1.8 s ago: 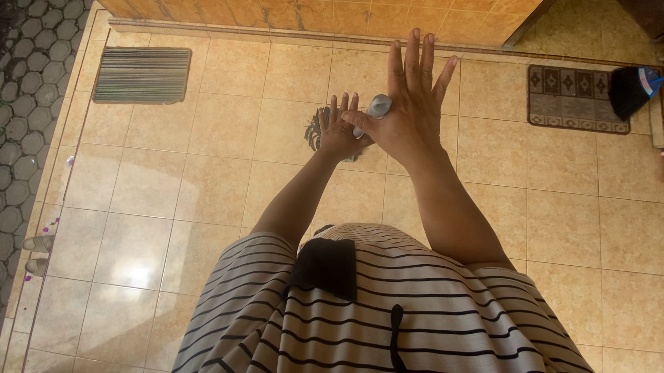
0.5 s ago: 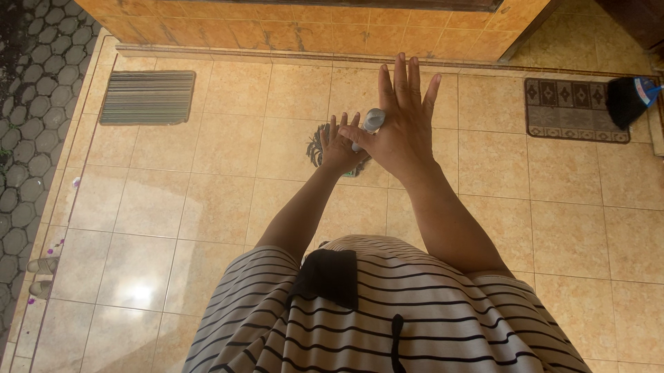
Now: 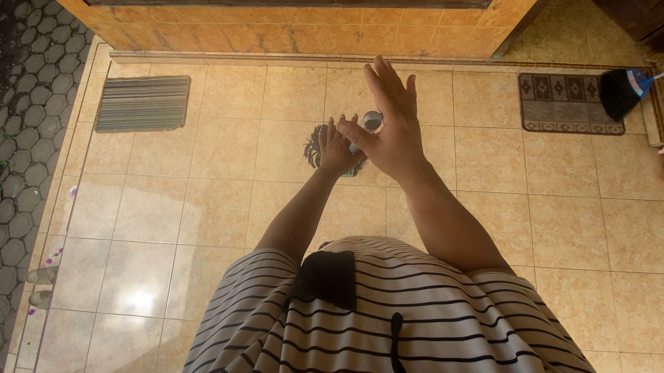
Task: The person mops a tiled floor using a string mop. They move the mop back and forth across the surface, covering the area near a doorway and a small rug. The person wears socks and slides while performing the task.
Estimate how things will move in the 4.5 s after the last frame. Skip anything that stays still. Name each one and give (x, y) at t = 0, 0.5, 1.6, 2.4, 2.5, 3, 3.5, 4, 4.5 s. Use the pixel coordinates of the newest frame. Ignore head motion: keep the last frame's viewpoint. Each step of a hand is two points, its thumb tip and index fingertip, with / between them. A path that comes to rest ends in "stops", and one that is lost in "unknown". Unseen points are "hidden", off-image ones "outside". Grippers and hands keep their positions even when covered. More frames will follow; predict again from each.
grey string mop: (355, 148) (358, 151) (333, 141) (314, 127) (314, 119) (303, 134) (305, 132) (302, 151) (310, 138)
left hand: (374, 152)/(356, 115) (368, 153)/(360, 128) (353, 163)/(350, 160) (361, 144)/(353, 147) (356, 143)/(349, 147) (356, 152)/(353, 149) (353, 152)/(345, 155) (348, 166)/(344, 167) (343, 162)/(336, 164)
right hand: (340, 124)/(369, 68) (358, 115)/(359, 134) (328, 168)/(345, 180) (346, 129)/(346, 151) (329, 141)/(333, 157) (355, 112)/(358, 144) (328, 149)/(330, 164) (333, 158)/(337, 181) (313, 180)/(320, 191)

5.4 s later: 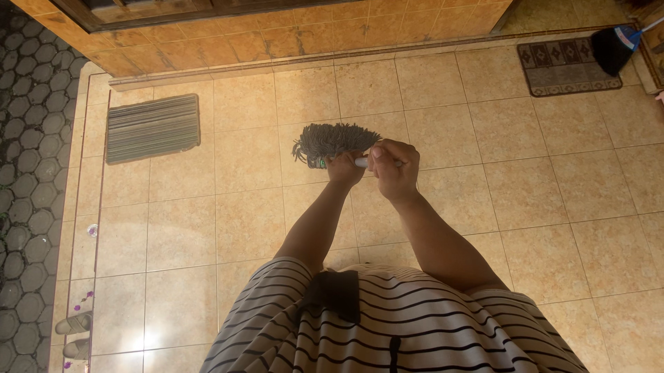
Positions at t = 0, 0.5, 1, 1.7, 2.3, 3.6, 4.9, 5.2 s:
grey string mop: (324, 159) (311, 142) (286, 164) (275, 148) (268, 140) (272, 128) (255, 156) (255, 153)
left hand: (367, 158)/(361, 161) (346, 156)/(339, 158) (343, 161)/(341, 160) (328, 155)/(325, 157) (325, 149)/(320, 146) (308, 154)/(304, 156) (299, 169)/(294, 169) (297, 168)/(293, 167)
right hand: (376, 149)/(378, 168) (333, 160)/(339, 173) (330, 131)/(335, 157) (293, 129)/(305, 157) (291, 138)/(298, 157) (263, 172)/(282, 181) (249, 193)/(272, 201) (261, 182)/(280, 190)

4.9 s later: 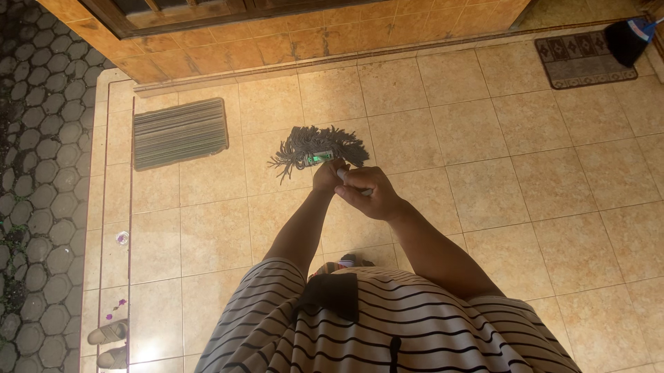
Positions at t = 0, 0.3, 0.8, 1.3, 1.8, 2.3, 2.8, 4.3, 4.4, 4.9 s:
grey string mop: (321, 157) (319, 155) (305, 192) (291, 163) (270, 186) (259, 189) (262, 152) (288, 166) (292, 161) (314, 128)
left hand: (350, 170)/(344, 171) (347, 170)/(342, 170) (348, 173)/(343, 170) (326, 167)/(325, 165) (326, 174)/(323, 166) (322, 175)/(313, 172) (301, 165)/(302, 165) (346, 173)/(339, 175) (349, 170)/(341, 173) (341, 163)/(339, 163)
right hand: (339, 189)/(360, 196) (347, 179)/(364, 187) (351, 139)/(371, 160) (312, 175)/(323, 184) (316, 138)/(332, 162) (294, 140)/(317, 167) (276, 178)/(294, 187) (316, 147)/(331, 175) (319, 149)/(335, 174) (313, 173)/(330, 187)

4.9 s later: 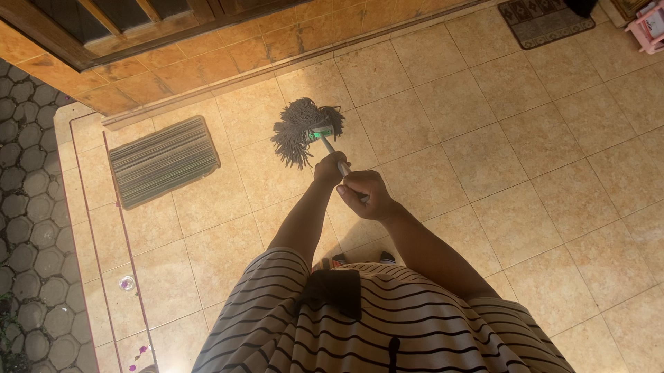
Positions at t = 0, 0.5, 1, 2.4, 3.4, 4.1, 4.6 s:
grey string mop: (323, 136) (317, 208) (317, 171) (291, 205) (285, 207) (300, 198) (306, 238)
left hand: (347, 165)/(345, 165) (363, 191)/(354, 194) (345, 184)/(337, 188) (329, 192)/(326, 194) (326, 211)/(322, 209) (326, 218)/(323, 218) (350, 227)/(348, 227)
right hand: (340, 187)/(360, 198) (381, 176)/(397, 199) (344, 229)/(365, 232) (345, 224)/(353, 233) (314, 258)/(337, 265) (297, 290)/(325, 290) (343, 265)/(360, 281)

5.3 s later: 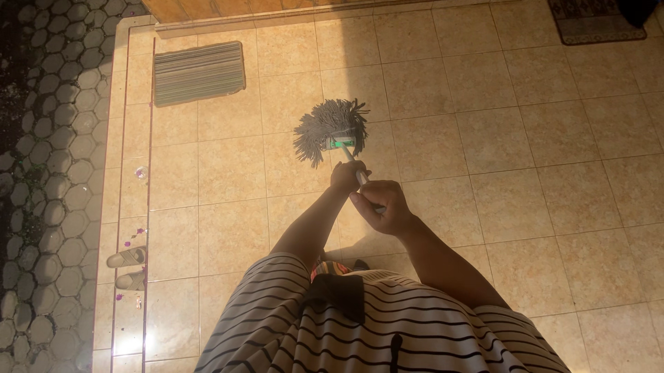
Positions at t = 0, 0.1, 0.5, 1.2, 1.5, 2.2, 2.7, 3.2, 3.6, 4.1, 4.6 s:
grey string mop: (343, 144) (345, 154) (370, 169) (376, 154) (377, 147) (387, 157) (398, 145) (405, 152) (432, 148) (444, 144) (463, 141)
left hand: (367, 173)/(362, 175) (377, 177)/(371, 178) (385, 192)/(384, 188) (389, 190)/(384, 186) (381, 180)/(382, 181) (398, 192)/(395, 189) (411, 173)/(407, 175) (424, 180)/(419, 180) (443, 177)/(438, 176) (452, 176)/(447, 176) (465, 170)/(456, 171)
right hand: (353, 194)/(376, 208) (373, 188)/(395, 206) (380, 195)/(402, 213) (371, 209)/(399, 221) (360, 207)/(385, 216) (382, 181)/(405, 199) (398, 175)/(414, 192) (445, 161)/(458, 185) (470, 161)/(477, 185) (489, 167)/(505, 189) (500, 170)/(511, 190)

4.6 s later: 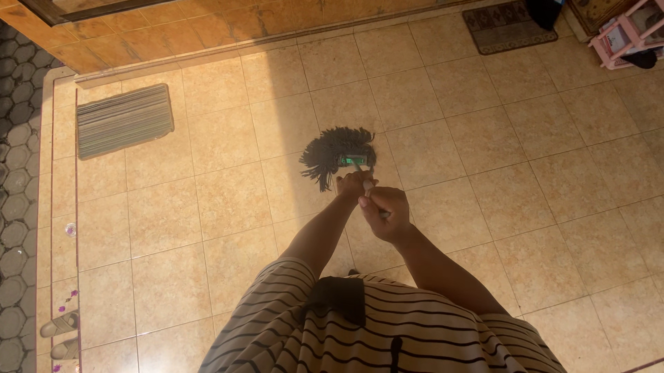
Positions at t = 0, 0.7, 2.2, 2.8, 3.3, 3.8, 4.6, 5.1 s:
grey string mop: (354, 161) (355, 177) (372, 141) (387, 152) (402, 130) (401, 151) (405, 139) (395, 137)
left hand: (376, 184)/(370, 185) (389, 190)/(383, 191) (398, 167)/(397, 157) (417, 170)/(414, 166) (410, 165)/(405, 161) (424, 166)/(416, 167) (423, 163)/(417, 165) (425, 159)/(423, 151)
right hand: (362, 197)/(379, 213) (384, 182)/(400, 205) (390, 156)/(382, 165) (440, 146)/(427, 139) (416, 186)/(418, 191) (473, 144)/(459, 137) (487, 136)/(479, 120) (460, 139)/(450, 129)

